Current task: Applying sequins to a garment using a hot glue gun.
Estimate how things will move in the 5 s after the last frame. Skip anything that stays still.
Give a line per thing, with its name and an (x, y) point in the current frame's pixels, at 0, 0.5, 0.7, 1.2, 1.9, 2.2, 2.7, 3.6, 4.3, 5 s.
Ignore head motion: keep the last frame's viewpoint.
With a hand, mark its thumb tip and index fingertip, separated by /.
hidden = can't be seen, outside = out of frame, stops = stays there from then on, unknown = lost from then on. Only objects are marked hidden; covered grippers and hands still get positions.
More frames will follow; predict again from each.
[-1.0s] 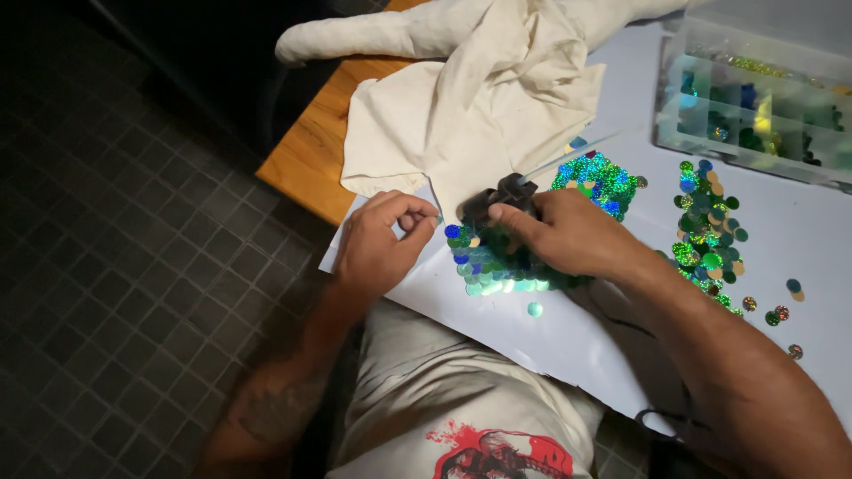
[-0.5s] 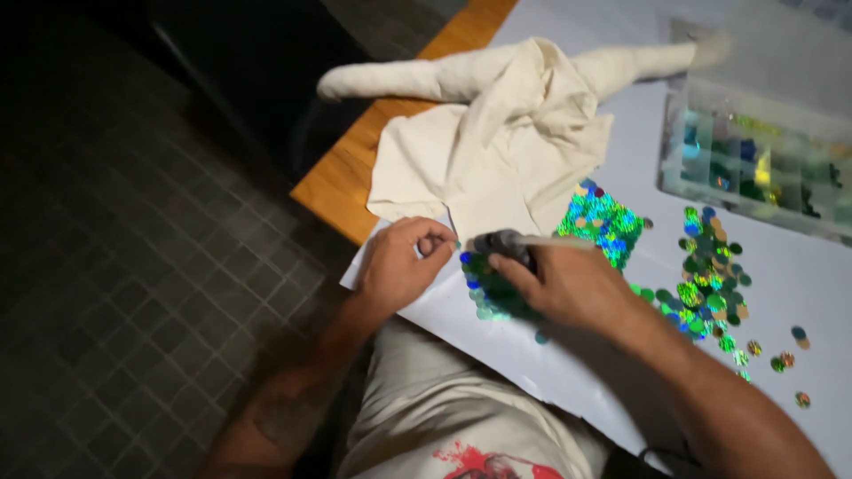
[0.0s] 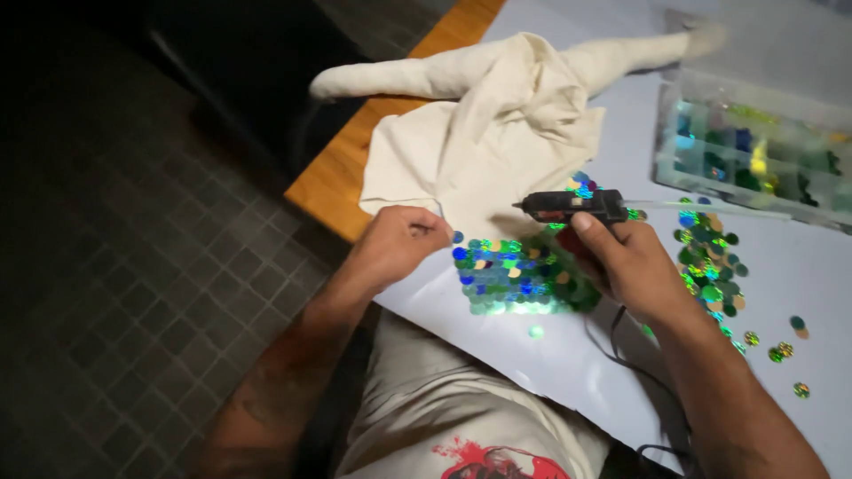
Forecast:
black hot glue gun: (575, 208) (593, 211) (591, 211) (585, 217) (587, 220) (585, 220) (594, 217) (606, 219) (595, 221) (583, 225)
left hand: (451, 235)/(452, 229) (458, 245)/(454, 242) (457, 244)/(453, 243) (458, 244)/(454, 237) (446, 246)/(463, 250) (445, 251)/(467, 249) (461, 249)/(469, 241) (539, 335)/(533, 326) (523, 347)/(511, 365) (498, 325)/(495, 320)
right hand: (576, 221)/(591, 270) (585, 220)/(603, 277) (587, 219)/(605, 279) (580, 225)/(602, 289) (578, 226)/(599, 287) (574, 224)/(596, 286) (581, 223)/(601, 288) (597, 226)/(613, 285) (601, 236)/(562, 240) (576, 237)/(597, 292)

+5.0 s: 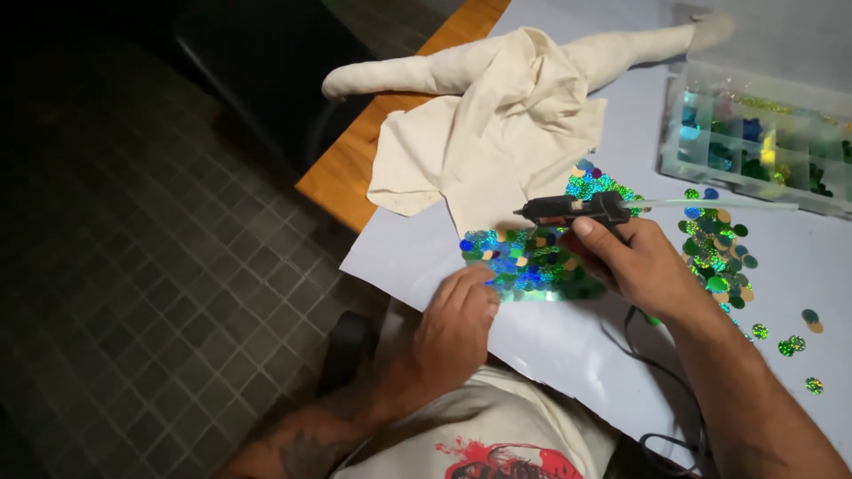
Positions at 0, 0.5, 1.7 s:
black hot glue gun: (576, 210) (549, 222) (509, 221)
left hand: (491, 308)/(490, 305) (501, 295)/(496, 297) (455, 287)/(455, 284)
right hand: (569, 221)/(590, 277) (546, 235)/(572, 281) (506, 227)/(527, 263)

